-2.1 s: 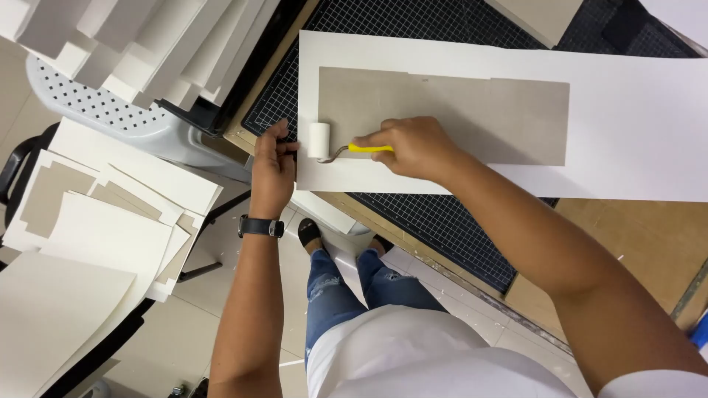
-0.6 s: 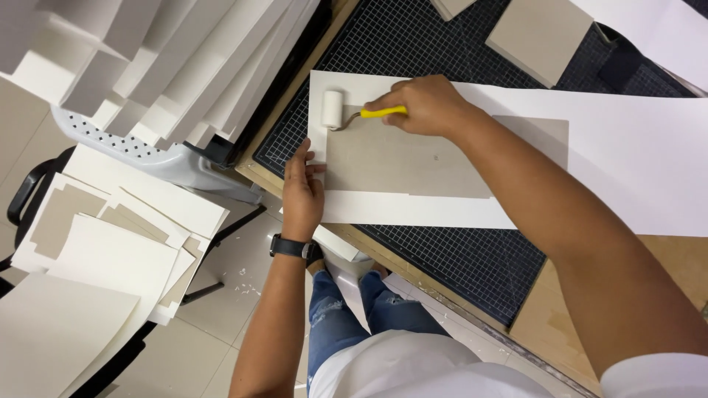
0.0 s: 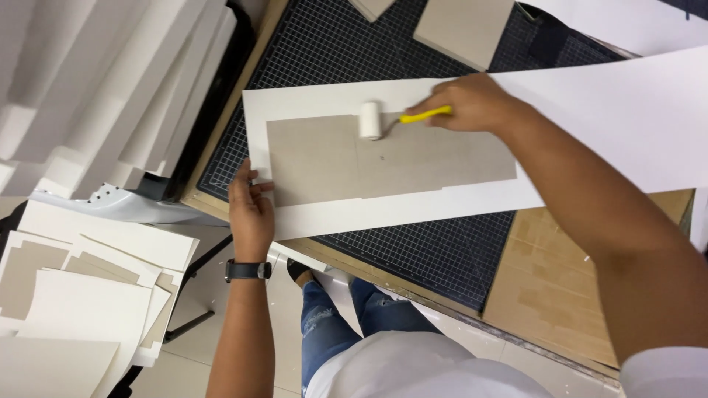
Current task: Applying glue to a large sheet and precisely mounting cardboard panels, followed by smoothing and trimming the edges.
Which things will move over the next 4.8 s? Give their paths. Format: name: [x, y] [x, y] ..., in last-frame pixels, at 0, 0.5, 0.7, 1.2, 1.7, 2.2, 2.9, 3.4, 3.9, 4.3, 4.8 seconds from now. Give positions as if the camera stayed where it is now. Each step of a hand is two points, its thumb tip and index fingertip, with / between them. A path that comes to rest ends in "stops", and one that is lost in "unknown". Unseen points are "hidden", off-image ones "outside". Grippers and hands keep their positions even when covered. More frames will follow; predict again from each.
glue roller with yellow handle: [399, 119] [420, 117] [470, 117] [468, 111] [511, 111] [366, 165] [270, 202] [261, 221] [281, 247] [654, 270] outside
left hand: [256, 202]/[247, 162] [255, 197]/[248, 163] [254, 197]/[249, 164] [254, 197]/[249, 163] [254, 198]/[250, 163] [253, 213]/[239, 174] [237, 228]/[227, 192] [225, 242]/[216, 207] [222, 235]/[213, 207] [251, 231]/[242, 216] [258, 207]/[266, 230]
right hand: [429, 123]/[408, 114] [449, 119]/[429, 112] [501, 120]/[480, 108] [498, 113]/[477, 102] [540, 116]/[523, 100] [393, 173]/[379, 164] [282, 241]/[284, 215] [272, 262]/[275, 234] [293, 284]/[296, 252] [642, 298]/[666, 291] outside

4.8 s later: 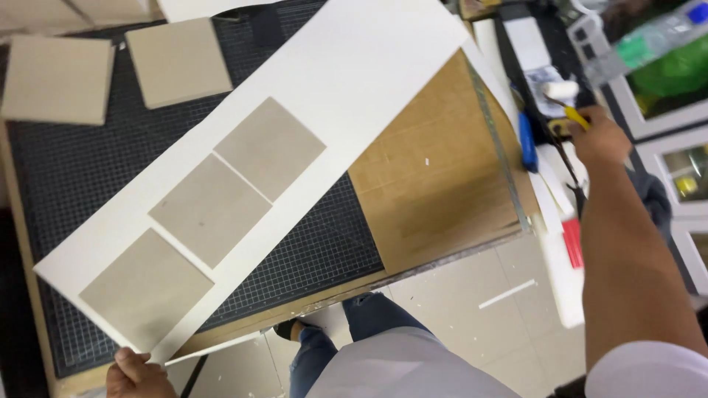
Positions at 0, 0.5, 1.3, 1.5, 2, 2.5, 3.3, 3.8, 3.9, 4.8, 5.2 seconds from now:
square grey cardboard panel: [147, 290] [147, 290] [144, 295] [133, 306] [75, 315] [128, 276] [135, 278] [132, 280] [132, 280] [141, 279] [139, 279]
left hand: [118, 352]/[150, 360] [105, 367]/[92, 348] [114, 355]/[111, 335] [86, 370]/[93, 346] outside/[9, 374] [92, 336]/[80, 314] [99, 341]/[76, 321] [100, 341]/[78, 321] [100, 342]/[78, 322] [134, 347]/[76, 338] [131, 347]/[78, 334]
right hand: [571, 122]/[582, 112] [507, 103]/[498, 100] [179, 264]/[173, 259] [174, 265]/[153, 266] [122, 273]/[121, 276] [179, 259]/[173, 254] [187, 254]/[178, 252] [179, 259]/[177, 254] [180, 259]/[178, 254] [143, 221]/[134, 223] [139, 224]/[131, 228]

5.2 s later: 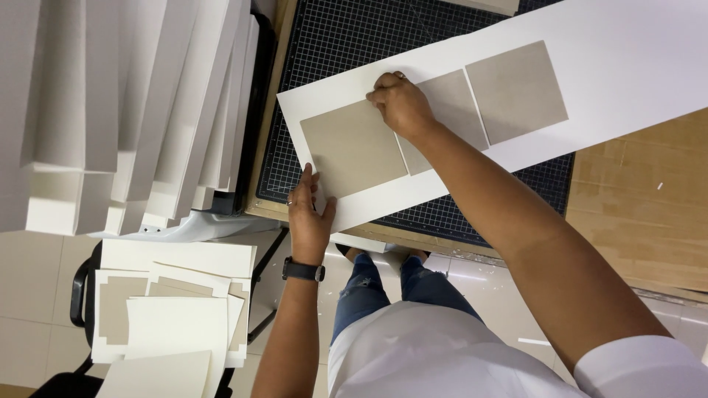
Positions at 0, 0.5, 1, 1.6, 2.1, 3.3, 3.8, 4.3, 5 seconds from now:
square grey cardboard panel: [445, 113] [445, 113] [452, 132] [476, 115] [469, 94] [438, 120] stops
left hand: [329, 201]/[307, 168] [401, 127]/[406, 93] [434, 87]/[433, 58] [412, 144]/[397, 117] [419, 121]/[404, 109] [392, 141]/[388, 122] [393, 138]/[388, 117] [395, 139]/[387, 115] [393, 136]/[385, 109]
right hand: [374, 100]/[366, 100] [496, 164]/[499, 153] [473, 171]/[479, 168] [512, 138]/[525, 130] [502, 89]/[515, 66] [481, 112]/[479, 100] stops

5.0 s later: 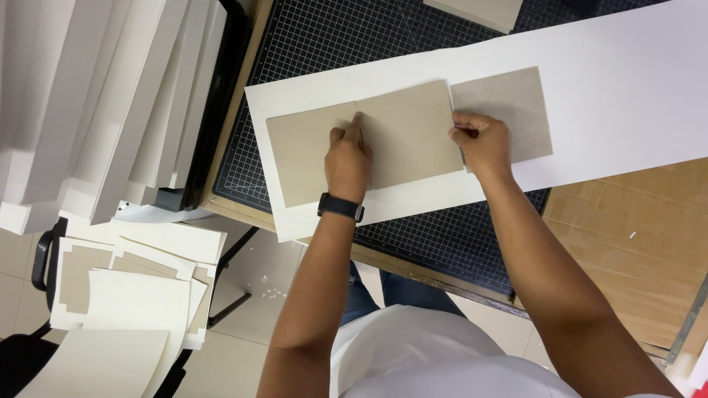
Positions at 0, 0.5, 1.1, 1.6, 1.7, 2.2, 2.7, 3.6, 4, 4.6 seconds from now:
square grey cardboard panel: [506, 112] [506, 112] [506, 112] [506, 112] [506, 112] [506, 112] [506, 112] [506, 112] [506, 112] [493, 120]
left hand: [361, 148]/[356, 118] [361, 144]/[355, 109] [369, 175]/[357, 112] [370, 171]/[361, 126] [368, 173]/[361, 127] [372, 180]/[363, 126] [372, 184]/[362, 126] [422, 142]/[426, 103] [423, 126]/[435, 96] [453, 154]/[461, 116]
right hand: [452, 131]/[452, 117] [453, 131]/[454, 117] [448, 136]/[453, 120] [449, 137]/[454, 120] [448, 136]/[454, 120] [442, 140]/[452, 121] [438, 144]/[446, 120] [431, 153]/[436, 139] [442, 181]/[436, 165] [543, 128]/[550, 111]

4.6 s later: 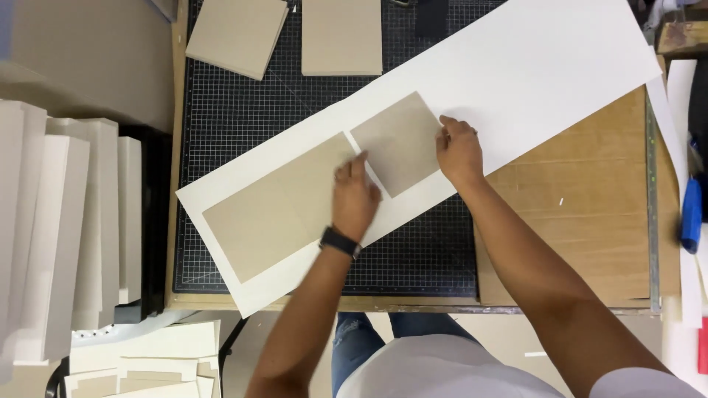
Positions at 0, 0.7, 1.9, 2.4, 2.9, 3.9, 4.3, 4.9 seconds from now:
square grey cardboard panel: [400, 144] [416, 137] [398, 142] stops
left hand: [371, 187]/[363, 153] [372, 186]/[348, 154] [376, 183]/[354, 152] [376, 184]/[356, 154] [376, 185]/[359, 154] [350, 149]/[343, 132] [350, 148]/[343, 132] [349, 149]/[329, 124]
right hand: [442, 136]/[443, 121] [460, 126]/[453, 111] [431, 127]/[430, 120] stops

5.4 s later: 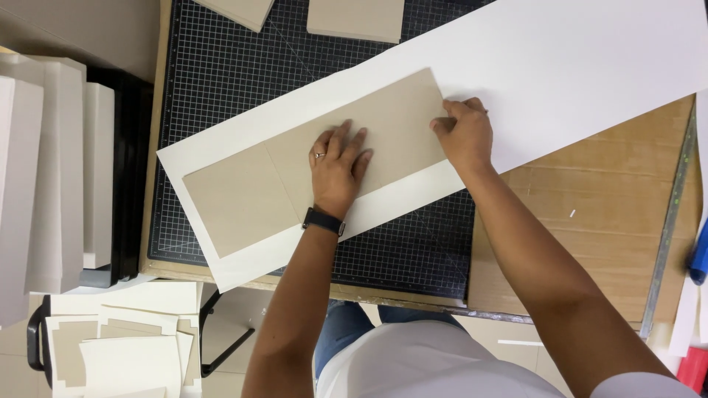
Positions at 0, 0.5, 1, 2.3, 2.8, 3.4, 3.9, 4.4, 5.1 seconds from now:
blue utility knife: [700, 252] [700, 252] [700, 252] [700, 252] [707, 225] [560, 171] [466, 79] [445, 73] [430, 67]
left hand: [370, 153]/[365, 131] [372, 151]/[362, 122] [383, 178]/[362, 125] [438, 139]/[436, 96] [469, 132]/[441, 90] [440, 125]/[423, 89] [421, 105]/[413, 90] [412, 94]/[412, 88] [409, 96]/[409, 77]
right hand: [436, 123]/[446, 106] [430, 132]/[444, 99] [424, 140]/[448, 113] [436, 137]/[444, 104] [677, 238]/outside [547, 186]/[556, 167] [460, 98]/[465, 86] [441, 93]/[451, 76] [438, 104]/[434, 72]

